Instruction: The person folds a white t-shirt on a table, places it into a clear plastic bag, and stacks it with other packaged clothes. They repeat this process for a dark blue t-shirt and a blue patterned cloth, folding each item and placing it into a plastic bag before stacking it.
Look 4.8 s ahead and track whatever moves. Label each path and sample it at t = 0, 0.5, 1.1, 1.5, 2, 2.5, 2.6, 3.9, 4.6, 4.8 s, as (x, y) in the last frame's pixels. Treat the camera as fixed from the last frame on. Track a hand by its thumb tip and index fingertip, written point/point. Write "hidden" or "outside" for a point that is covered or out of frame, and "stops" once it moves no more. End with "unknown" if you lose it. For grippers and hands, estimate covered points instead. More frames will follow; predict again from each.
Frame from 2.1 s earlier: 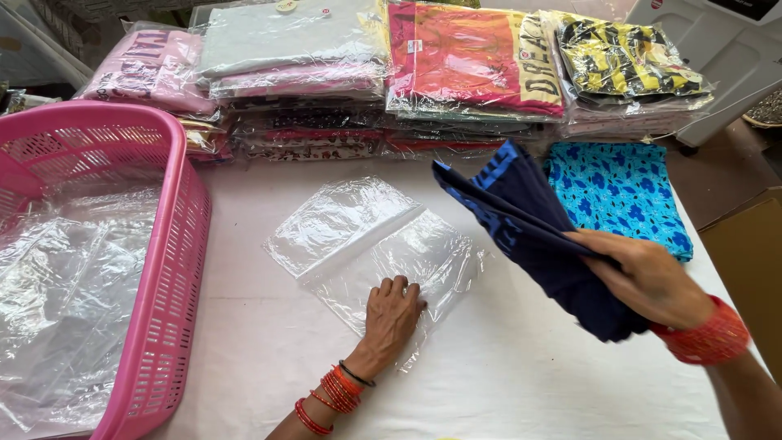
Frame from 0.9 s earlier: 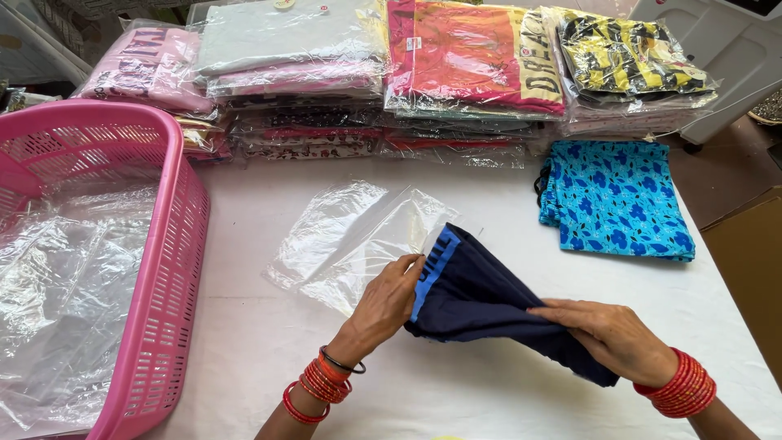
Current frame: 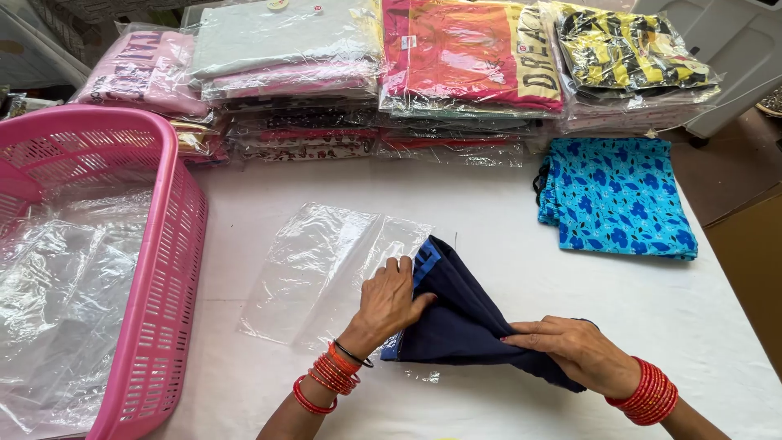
navy t-shirt with blue print: (472, 320) (468, 318) (474, 287) (480, 266) (443, 300) (473, 308) (472, 310) (461, 305) (462, 288) (460, 286)
clear plastic bag: (340, 281) (354, 268) (358, 254) (371, 234) (377, 244) (370, 260) (374, 275) (365, 267) (362, 266) (359, 266)
left hand: (419, 293)/(405, 269) (411, 250)/(409, 250) (430, 243)/(434, 225) (420, 242)/(426, 218) (435, 254)/(446, 236) (429, 252)/(428, 252) (420, 233)/(424, 236) (393, 227)/(374, 218) (436, 267)/(431, 222) (426, 257)/(428, 219)
right hand: (543, 348)/(507, 338) (541, 345)/(505, 339) (532, 305)/(501, 295) (536, 284)/(515, 265) (489, 323)/(467, 309) (525, 311)/(501, 301) (528, 318)/(504, 308) (521, 326)/(496, 322) (525, 295)/(496, 294) (516, 305)/(483, 269)

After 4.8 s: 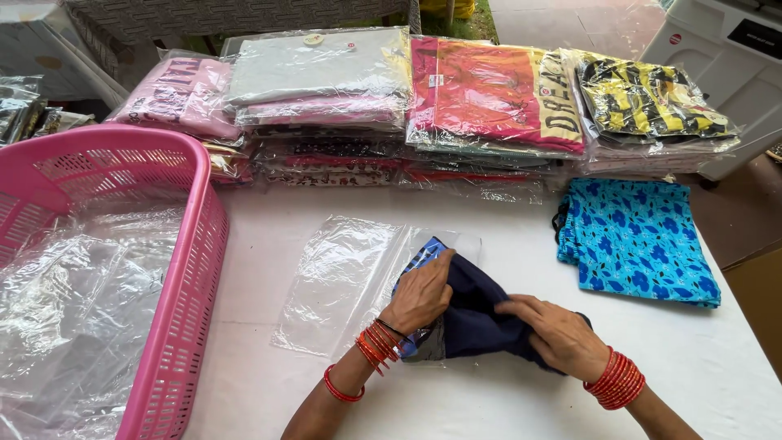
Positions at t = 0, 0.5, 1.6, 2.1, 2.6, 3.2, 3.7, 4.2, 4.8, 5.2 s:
navy t-shirt with blue print: (477, 318) (471, 310) (442, 292) (451, 317) (459, 325) (453, 321) (455, 332) (449, 336) (443, 333) (424, 294)
clear plastic bag: (376, 291) (377, 291) (391, 256) (401, 265) (405, 271) (400, 270) (404, 265) (408, 267) stops
left hand: (443, 286)/(447, 249) (439, 293)/(441, 271) (440, 311)/(473, 257) (446, 324)/(477, 277) (452, 317)/(477, 269) (446, 328)/(466, 289) (435, 304)/(454, 274) (429, 318)/(450, 288) (431, 324)/(454, 288) (441, 324)/(464, 290)
right hand: (533, 341)/(500, 302) (500, 323)/(486, 283) (467, 311)/(461, 285) (456, 337)/(444, 298) (432, 302)/(422, 266) (410, 279)/(401, 246) (464, 439)/(445, 386) (494, 387)/(519, 358) (477, 380)/(488, 328) (461, 311)/(469, 285)

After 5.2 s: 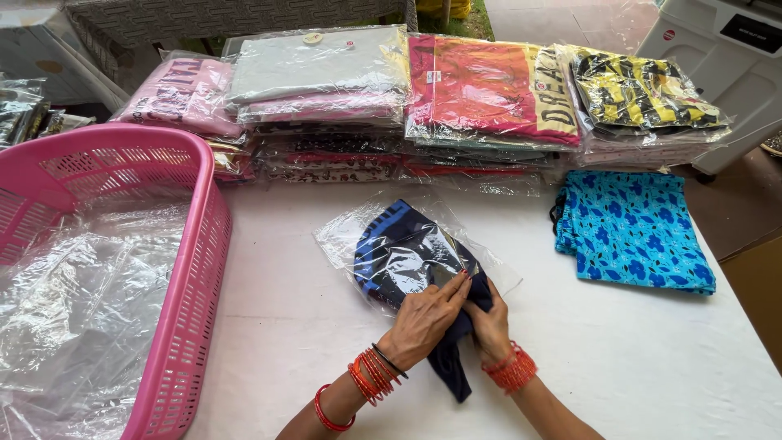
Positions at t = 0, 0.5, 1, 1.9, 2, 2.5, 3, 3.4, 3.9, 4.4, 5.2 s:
navy t-shirt with blue print: (425, 284) (452, 306) (471, 316) (463, 302) (458, 292) (451, 290) (433, 271) (435, 271) (436, 276) (440, 278) (450, 271)
clear plastic bag: (413, 257) (437, 273) (447, 273) (446, 274) (444, 273) (443, 279) (436, 272) (435, 274) (436, 279) (439, 280) (449, 273)
left hand: (442, 310)/(465, 277) (449, 339)/(482, 308) (472, 346)/(494, 317) (471, 354)/(498, 325) (471, 356)/(497, 328) (466, 349)/(488, 320) (458, 349)/(485, 316) (469, 344)/(489, 321) (465, 344)/(492, 316) (471, 338)/(497, 315) (457, 346)/(471, 329)
right hand: (462, 299)/(469, 274) (501, 338)/(505, 321) (508, 372)/(486, 339) (403, 239)/(403, 227) (401, 237)/(403, 217) (404, 243)/(400, 222) (369, 271)/(359, 243) (359, 262)/(358, 237) (393, 251)/(394, 228) (430, 229)/(430, 206) (446, 211)/(451, 192)

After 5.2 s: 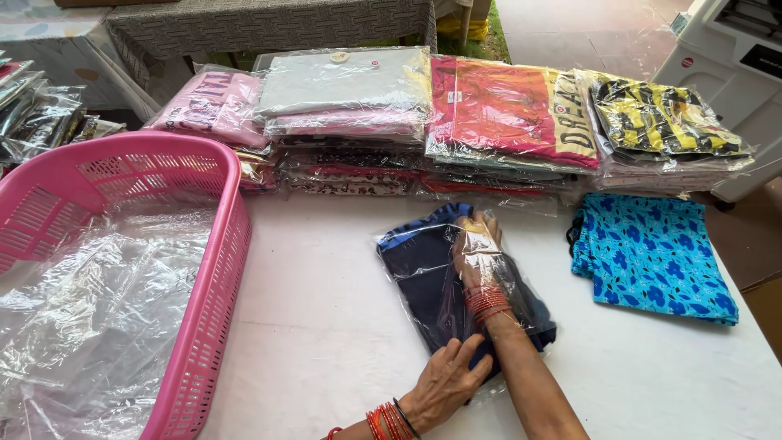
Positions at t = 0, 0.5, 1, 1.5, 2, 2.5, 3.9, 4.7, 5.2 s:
navy t-shirt with blue print: (463, 293) (472, 290) (472, 313) (463, 319) (451, 322) (456, 318) (459, 321) (508, 344) (494, 364)
clear plastic bag: (463, 296) (472, 292) (470, 312) (463, 316) (451, 320) (456, 318) (457, 320) (508, 350) (494, 364)
left hand: (470, 372)/(485, 355) (481, 383)/(487, 371) (497, 417)/(509, 397) (463, 346)/(464, 320) (451, 297)/(444, 264) (447, 318)/(431, 268) outside/(472, 422) (392, 329)/(398, 328) (409, 284)/(409, 287)
right hand: (462, 234)/(467, 215) (447, 255)/(451, 228) (433, 268)/(443, 233) (382, 306)/(376, 270) (429, 321)/(427, 296) (485, 336)/(478, 302) (563, 356)/(544, 328) (617, 335)/(595, 327) (529, 278)/(522, 269)

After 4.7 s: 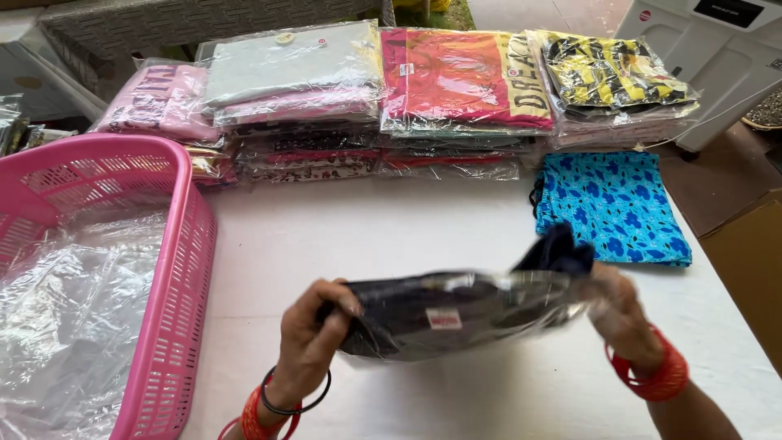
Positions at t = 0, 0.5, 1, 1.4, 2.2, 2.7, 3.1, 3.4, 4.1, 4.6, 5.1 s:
navy t-shirt with blue print: (464, 312) (464, 333) (463, 331) (464, 327) (458, 328) (454, 324) (452, 327) (459, 324) (452, 324) (457, 334) (456, 334)
clear plastic bag: (464, 318) (464, 333) (463, 328) (463, 325) (458, 326) (454, 321) (452, 325) (458, 322) (452, 324) (457, 334) (456, 332)
left hand: (349, 312)/(354, 310) (375, 267)/(376, 270) (369, 270)/(362, 270) (369, 266)/(361, 266) (350, 266)/(343, 277) (347, 251)/(349, 259) (355, 252)/(346, 252) (382, 249)/(382, 235) (394, 265)/(380, 245) (390, 267)/(378, 256) (429, 251)/(399, 245)
right hand: (567, 290)/(548, 286) (492, 247)/(485, 240) (469, 225)/(466, 230) (467, 219)/(462, 223) (462, 219)/(462, 227) (466, 214)/(460, 220) (463, 216)/(464, 220) (462, 216)/(465, 207) (444, 234)/(438, 223) (452, 240)/(463, 234) (456, 228)/(456, 240)

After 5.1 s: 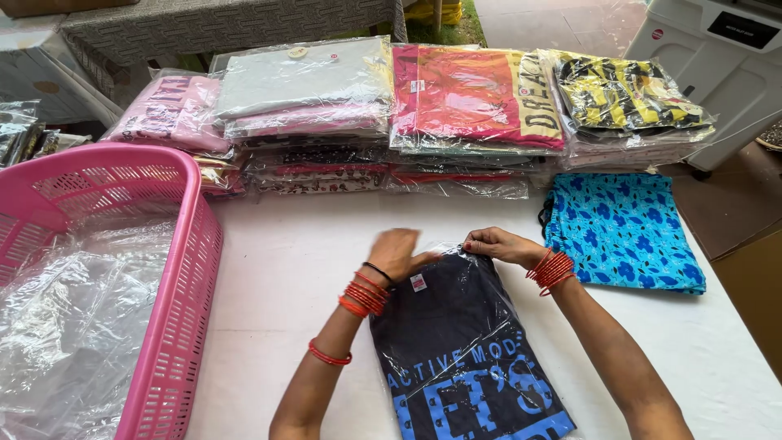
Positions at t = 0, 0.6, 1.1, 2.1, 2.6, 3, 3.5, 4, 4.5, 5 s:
navy t-shirt with blue print: (462, 352) (463, 361) (424, 283) (486, 70) (481, 97) (478, 98) (483, 96) (475, 99) stops
clear plastic bag: (462, 351) (463, 358) (424, 281) (481, 67) (481, 97) (478, 98) (483, 96) (475, 99) stops
left hand: (437, 267)/(406, 259) (431, 287)/(426, 293) (437, 204)/(429, 211) (411, 17)/(416, 26) (404, 70)/(383, 81) (406, 69)/(390, 82) (426, 66)/(425, 23) (421, 68)/(395, 53) (442, 77)/(429, 39) (470, 114)/(450, 81)
right hand: (464, 245)/(464, 256) (464, 250)/(457, 253) (536, 284)/(531, 270) (566, 87)/(577, 64) (555, 96)/(556, 83) (531, 88)/(540, 67) (514, 96)/(521, 72) (515, 97)/(519, 78) (508, 104)/(516, 80) (508, 95)/(516, 75)

